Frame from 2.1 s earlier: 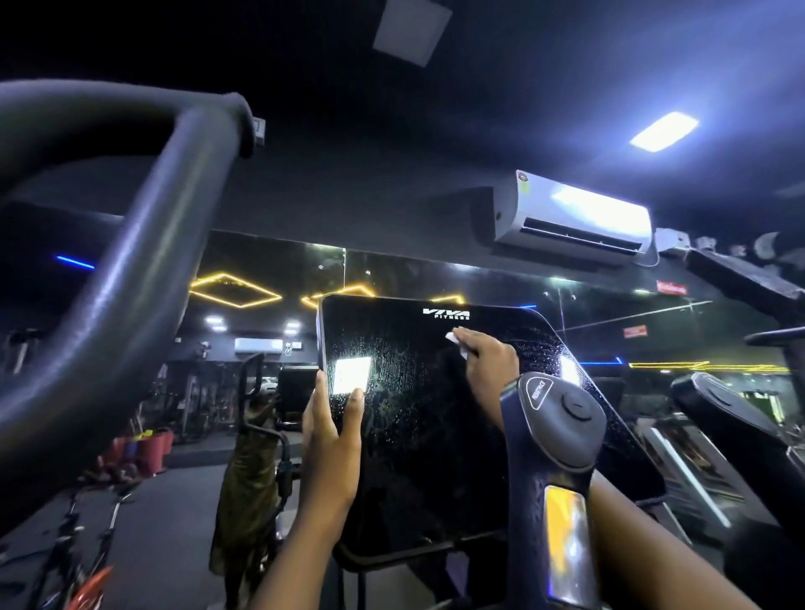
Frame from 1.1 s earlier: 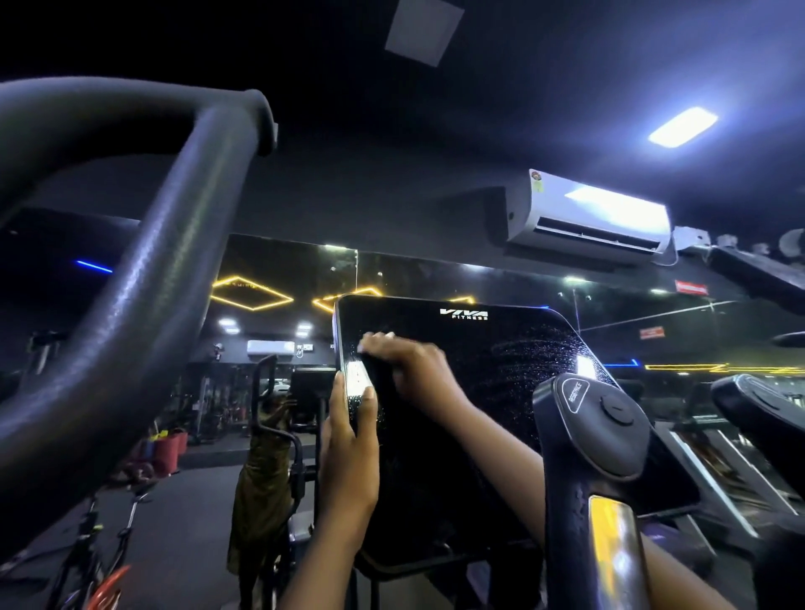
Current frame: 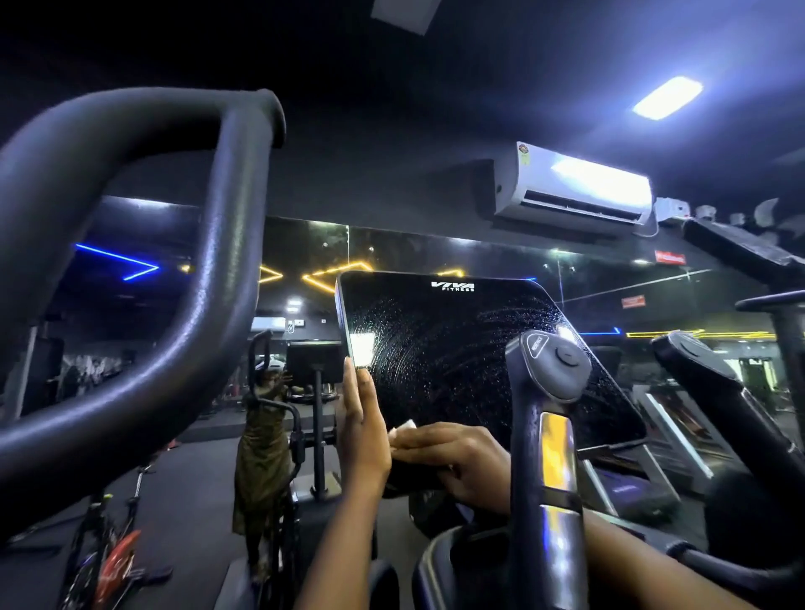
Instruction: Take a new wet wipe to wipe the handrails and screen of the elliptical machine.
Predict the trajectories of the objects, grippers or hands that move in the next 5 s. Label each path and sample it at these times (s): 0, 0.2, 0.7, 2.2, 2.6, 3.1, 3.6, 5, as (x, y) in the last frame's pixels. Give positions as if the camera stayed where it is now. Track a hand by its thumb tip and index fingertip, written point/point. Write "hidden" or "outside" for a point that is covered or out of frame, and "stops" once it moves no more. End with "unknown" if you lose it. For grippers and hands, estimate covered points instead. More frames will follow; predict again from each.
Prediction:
white wet wipe: (404, 430) (432, 363) (461, 431) (421, 463) (465, 470) (607, 588) outside hidden
left hand: (365, 368)/(347, 354) (369, 388)/(348, 365) (368, 391)/(348, 365) (365, 391)/(347, 367) (383, 416)/(348, 393) (414, 595)/(393, 531) outside unknown
right hand: (443, 449)/(394, 433) (450, 401)/(423, 383) (486, 440)/(468, 428) (447, 484)/(414, 495) (489, 466)/(475, 468) (613, 585)/(593, 575) outside unknown

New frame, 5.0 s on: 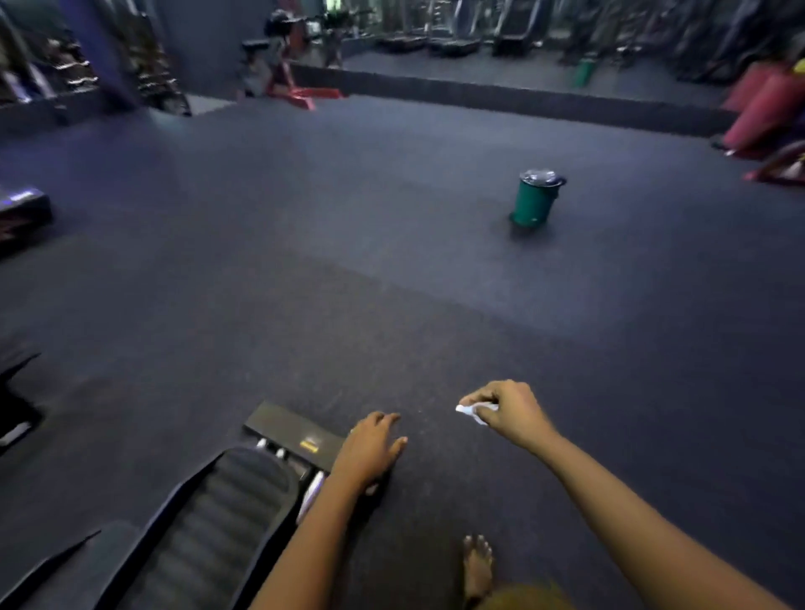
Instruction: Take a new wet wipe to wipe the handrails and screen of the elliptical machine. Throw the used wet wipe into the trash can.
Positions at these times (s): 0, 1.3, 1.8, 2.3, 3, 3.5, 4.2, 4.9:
white wet wipe: (477, 411) (542, 163) (544, 129) (536, 114) (533, 103) (533, 105) (533, 108) (536, 113)
left hand: (409, 426)/(399, 403) (501, 165)/(499, 162) (511, 134)/(508, 134) (510, 117)/(509, 119) (516, 107)/(517, 110) (521, 108)/(523, 111) stops
right hand: (484, 403)/(469, 398) (537, 158)/(540, 159) (542, 122)/(544, 123) (535, 110)/(537, 110) (531, 98)/(533, 101) (532, 101)/(533, 102) (532, 104)/(533, 106) (535, 109)/(537, 111)

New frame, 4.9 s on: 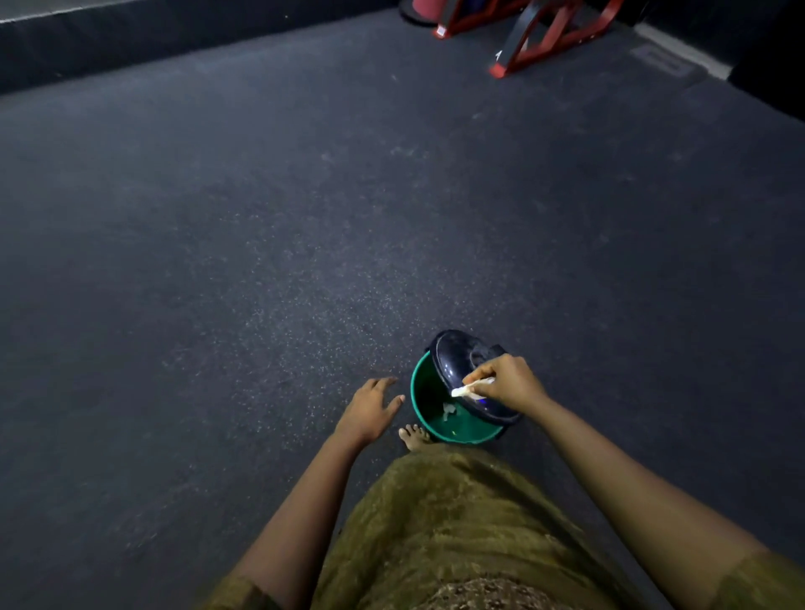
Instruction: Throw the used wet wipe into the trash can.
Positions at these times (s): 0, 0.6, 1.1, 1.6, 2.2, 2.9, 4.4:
white wet wipe: (470, 389) (460, 402) hidden hidden hidden hidden hidden
left hand: (402, 395)/(393, 376) (407, 400)/(399, 378) (329, 396)/(316, 380) (129, 527)/(106, 525) outside unknown
right hand: (469, 390)/(470, 381) (483, 380)/(472, 374) (386, 361)/(375, 366) (180, 436)/(173, 444) outside unknown

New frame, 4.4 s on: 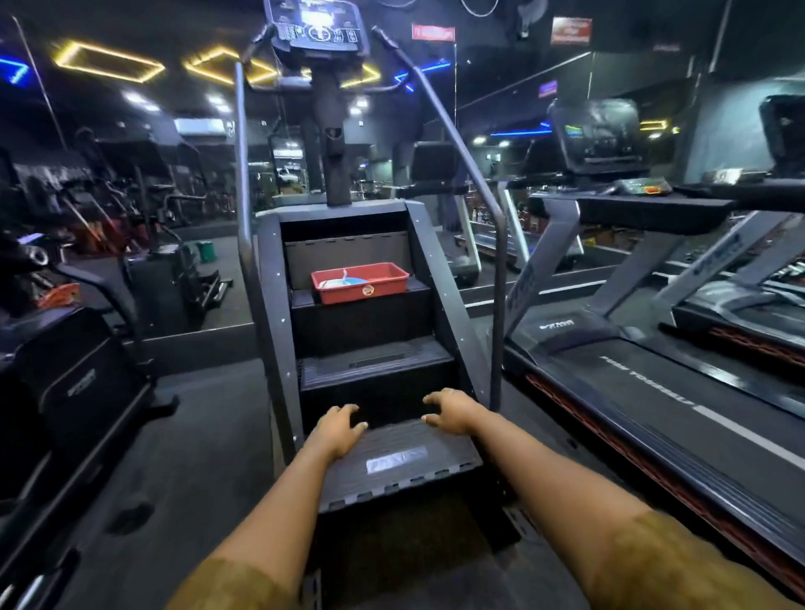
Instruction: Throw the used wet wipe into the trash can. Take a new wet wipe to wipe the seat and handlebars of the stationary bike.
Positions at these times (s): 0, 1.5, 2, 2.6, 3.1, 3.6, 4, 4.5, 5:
white wet wipe: hidden hidden hidden (341, 281) (342, 281) (344, 274) (344, 261) (352, 265) (356, 382)
left hand: (365, 421)/(353, 404) (332, 277)/(328, 268) (339, 287)/(336, 280) (343, 288)/(337, 280) (343, 287)/(336, 280) (342, 287)/(336, 279) (342, 287)/(335, 280) (334, 283)/(328, 273) (328, 401)/(317, 397)
right hand: (422, 416)/(427, 396) (336, 287)/(342, 276) (347, 278)/(345, 274) (351, 283)/(351, 280) (350, 281)/(349, 281) (344, 269)/(344, 271) (353, 256)/(352, 257) (361, 264)/(359, 265) (362, 374)/(363, 377)

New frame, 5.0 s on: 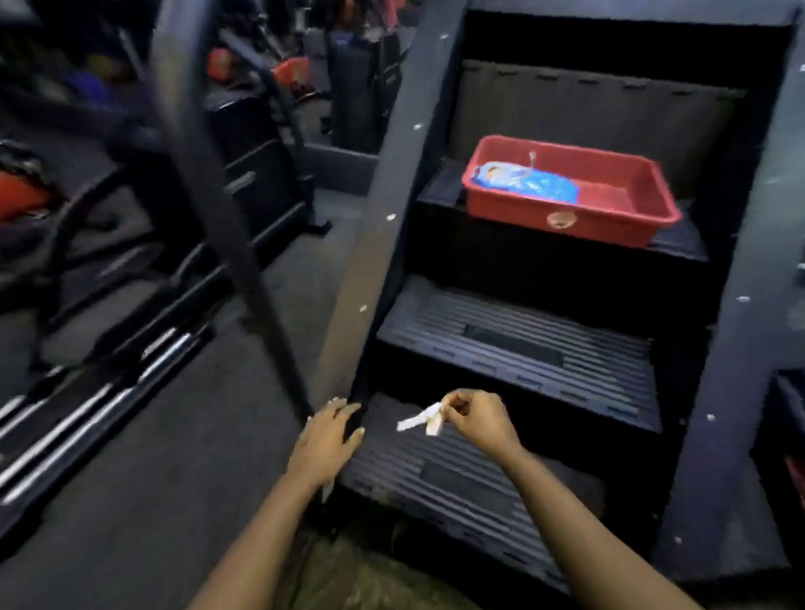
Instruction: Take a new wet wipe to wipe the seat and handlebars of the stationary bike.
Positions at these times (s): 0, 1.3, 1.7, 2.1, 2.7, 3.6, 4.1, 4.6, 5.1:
white wet wipe: (424, 419) outside outside outside outside outside outside outside outside
left hand: (362, 424)/(357, 398) outside outside outside outside outside outside outside outside
right hand: (443, 410)/(442, 414) outside outside outside outside outside outside outside outside

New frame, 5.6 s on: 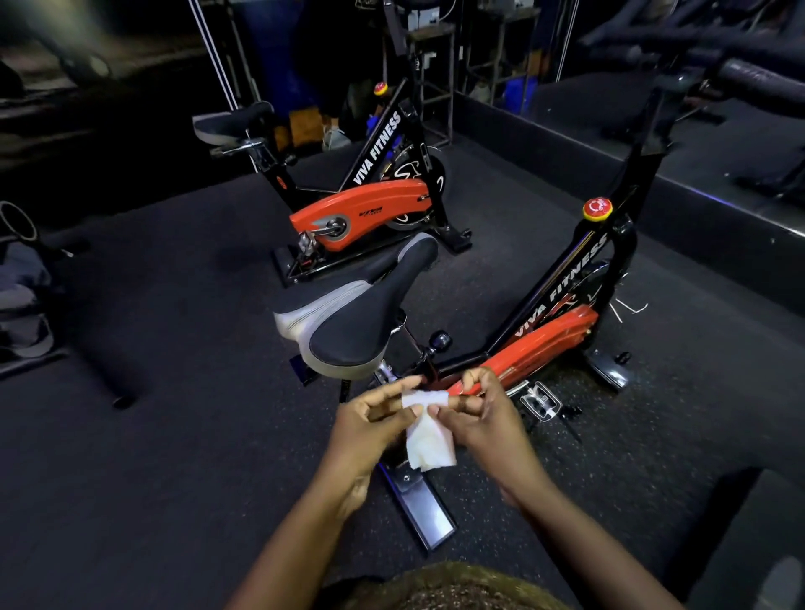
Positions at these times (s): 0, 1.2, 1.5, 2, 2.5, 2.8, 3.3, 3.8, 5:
white wet wipe: (428, 429) (345, 280) (324, 282) (363, 255) (374, 259) (382, 262) (428, 240) (374, 309) (396, 267)
left hand: (421, 413)/(423, 381) (277, 246)/(300, 259) (280, 248)/(321, 268) (317, 248)/(334, 254) (318, 254)/(336, 256) (354, 271)/(357, 260) (360, 269)/(370, 264) stops
right hand: (430, 410)/(454, 394) (354, 281)/(338, 263) (324, 310)/(315, 285) (364, 261)/(366, 251) (343, 277)/(346, 277) (393, 255)/(387, 255) (422, 254)/(426, 237) (375, 336)/(365, 313) (394, 283)/(389, 261)

